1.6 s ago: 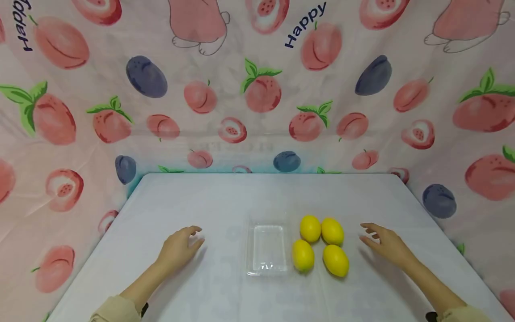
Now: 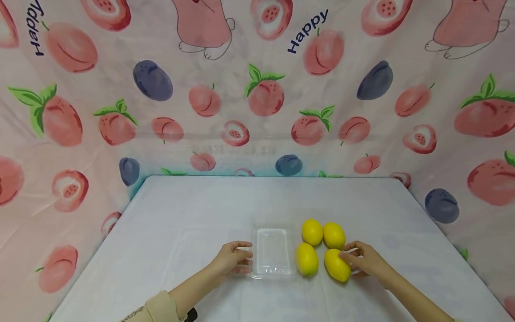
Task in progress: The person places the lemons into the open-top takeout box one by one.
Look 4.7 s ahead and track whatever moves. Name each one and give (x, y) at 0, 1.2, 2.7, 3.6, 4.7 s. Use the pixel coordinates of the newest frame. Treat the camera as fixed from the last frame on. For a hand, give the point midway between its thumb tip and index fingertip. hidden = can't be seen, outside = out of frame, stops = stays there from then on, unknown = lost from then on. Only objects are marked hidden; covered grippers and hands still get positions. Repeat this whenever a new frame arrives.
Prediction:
yellow lemon: (337, 265) (334, 265) (297, 229) (273, 229) (266, 234)
right hand: (342, 251) (337, 251) (299, 219) (274, 219) (268, 225)

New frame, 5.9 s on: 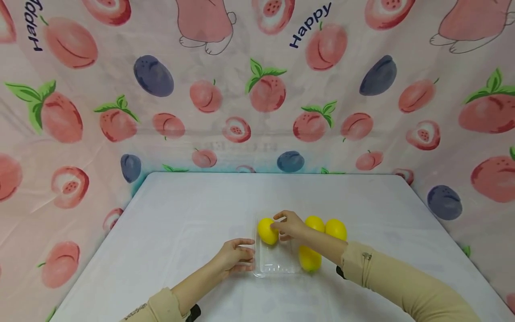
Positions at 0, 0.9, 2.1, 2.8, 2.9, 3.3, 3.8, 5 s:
yellow lemon: (310, 258) (310, 258) (310, 258) (310, 258) (310, 258) (309, 256) (310, 257) (320, 250)
right hand: (274, 223) (280, 223) (314, 229) (316, 240) (315, 241) (311, 245) (311, 248) (323, 238)

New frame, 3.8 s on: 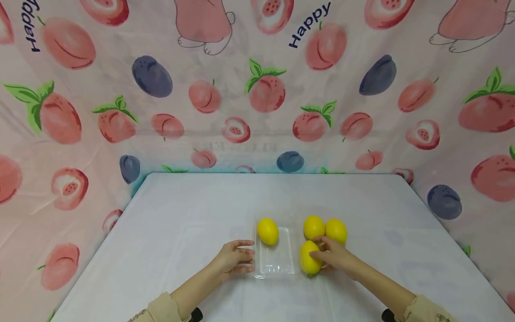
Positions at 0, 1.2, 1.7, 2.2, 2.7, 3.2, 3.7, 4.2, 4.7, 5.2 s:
yellow lemon: (311, 258) (320, 250) (315, 241) (302, 235) (288, 243) (277, 251) (272, 256) (267, 258) stops
right hand: (311, 249) (323, 239) (317, 231) (303, 226) (289, 232) (279, 240) (275, 247) (274, 251) (274, 250) (277, 246)

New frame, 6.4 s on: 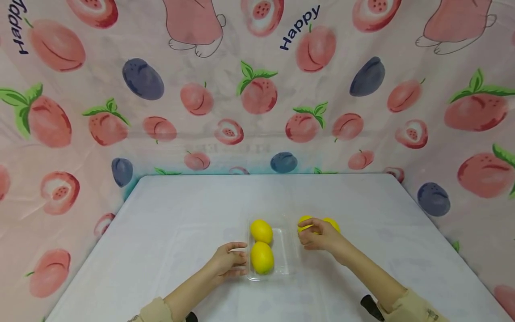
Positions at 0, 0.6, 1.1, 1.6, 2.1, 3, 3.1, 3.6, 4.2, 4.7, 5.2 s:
yellow lemon: (332, 224) (332, 224) (332, 224) (332, 224) (332, 224) (330, 231) (330, 231) (334, 227) (334, 223) (319, 221) (299, 222)
right hand: (299, 230) (317, 221) (331, 217) (337, 214) (332, 218) (331, 221) (331, 221) (334, 217) (335, 213) (321, 211) (298, 214)

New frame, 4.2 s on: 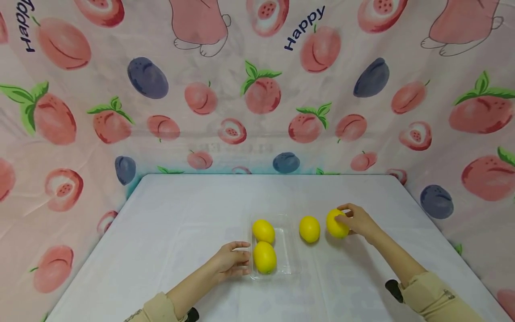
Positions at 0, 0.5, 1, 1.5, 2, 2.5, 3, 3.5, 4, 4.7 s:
yellow lemon: (338, 224) (323, 221) (302, 223) (289, 227) (287, 229) (284, 233) (283, 238) (282, 242) (282, 238) (282, 236)
right hand: (337, 214) (323, 211) (301, 214) (286, 218) (283, 221) (279, 225) (277, 232) (278, 238) stops

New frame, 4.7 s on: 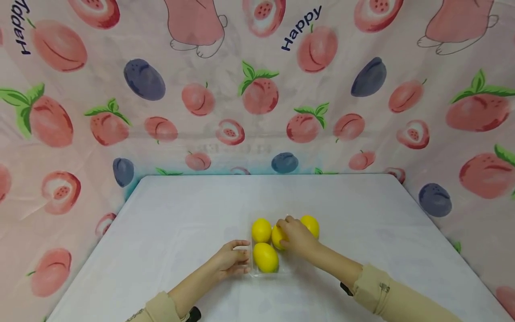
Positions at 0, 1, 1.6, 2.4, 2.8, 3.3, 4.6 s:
yellow lemon: (310, 226) (310, 226) (310, 226) (308, 231) (310, 232) (313, 230) (287, 240)
right hand: (280, 236) (306, 210) (312, 210) (304, 223) (302, 225) (307, 223) (289, 232)

